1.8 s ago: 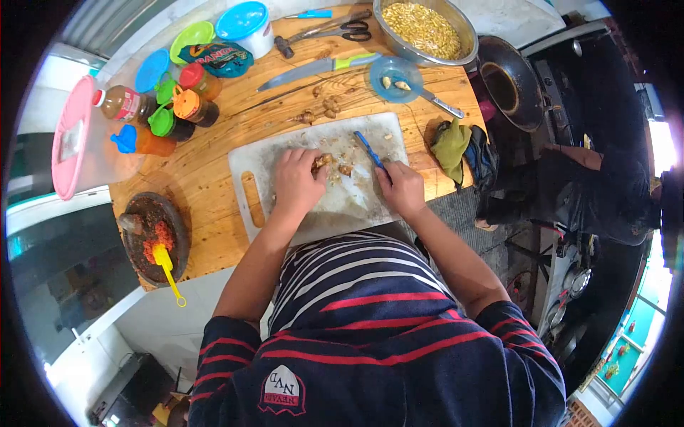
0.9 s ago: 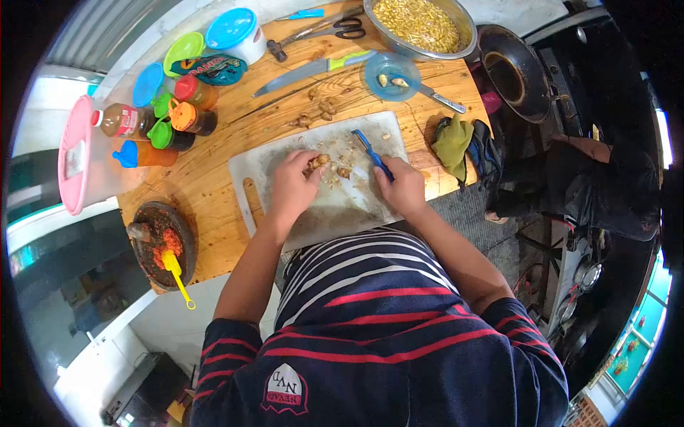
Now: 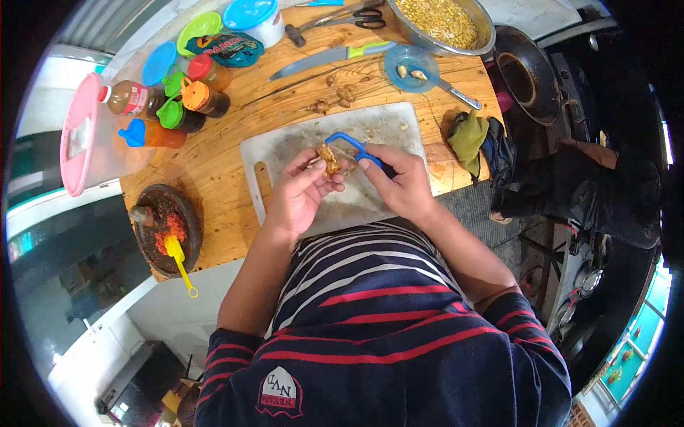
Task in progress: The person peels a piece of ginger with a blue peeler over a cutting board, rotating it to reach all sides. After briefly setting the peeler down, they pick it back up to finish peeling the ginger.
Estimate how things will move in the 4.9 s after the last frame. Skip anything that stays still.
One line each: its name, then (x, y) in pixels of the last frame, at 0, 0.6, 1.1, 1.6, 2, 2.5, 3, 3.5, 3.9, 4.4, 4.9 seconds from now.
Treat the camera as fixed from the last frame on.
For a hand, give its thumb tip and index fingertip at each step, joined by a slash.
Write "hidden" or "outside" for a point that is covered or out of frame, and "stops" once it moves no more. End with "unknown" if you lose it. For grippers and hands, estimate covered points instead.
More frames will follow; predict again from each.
blue peeler: (361, 151) (356, 165) (376, 158) (360, 158) (364, 161) (363, 151) (365, 153) (372, 158) (369, 169) (360, 178) (363, 172)
piece of ginger: (328, 159) (336, 178) (336, 178) (339, 181) (342, 177) (338, 164) (338, 171) (340, 176) (341, 180) stops
left hand: (318, 159)/(333, 148) (322, 172)/(332, 166) (329, 175)/(339, 166) (347, 182)/(344, 167) (345, 180)/(346, 169) (326, 164)/(332, 161) (323, 172)/(333, 169) (326, 177)/(337, 175) (325, 182)/(337, 180) stops
right hand: (362, 160)/(362, 147) (362, 171)/(363, 161) (371, 168)/(373, 165) (346, 170)/(352, 170) (350, 166)/(350, 173) (357, 158)/(362, 162) (364, 161)/(372, 161) (369, 169)/(374, 166) (371, 177)/(375, 175) (361, 185)/(367, 184) (363, 180)/(367, 175)

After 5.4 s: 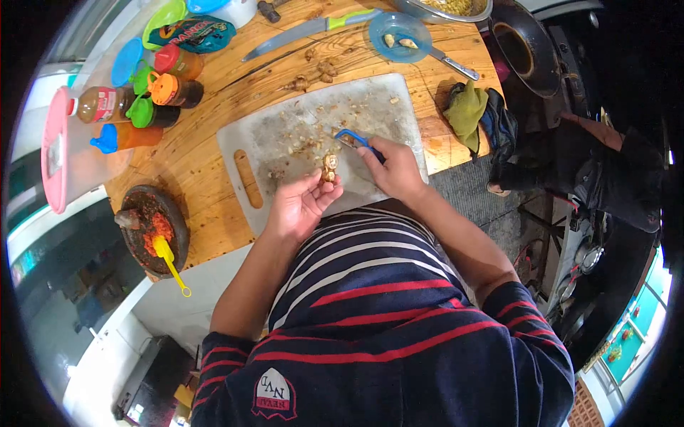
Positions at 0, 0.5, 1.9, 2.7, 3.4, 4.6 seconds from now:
blue peeler: (363, 142) (361, 150) (362, 144) (350, 153) (352, 151) (331, 150)
piece of ginger: (329, 168) (329, 169) (327, 165) (326, 168) (327, 166) (321, 180)
left hand: (313, 168)/(325, 171) (321, 168)/(328, 161) (322, 167)/(323, 155) (323, 169)/(324, 159) (325, 171)/(323, 156) (327, 182)/(311, 175)
right hand: (361, 152)/(366, 150) (360, 161)/(366, 159) (361, 153)/(365, 154) (350, 161)/(358, 156) (353, 157)/(360, 154) (325, 163)/(331, 162)

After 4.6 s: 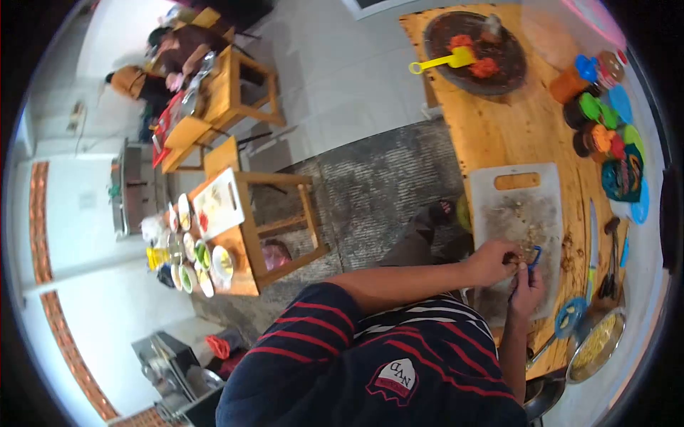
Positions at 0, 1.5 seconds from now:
blue peeler: (529, 268) (535, 291)
right hand: (521, 260)/(519, 265) (534, 291)/(530, 292)

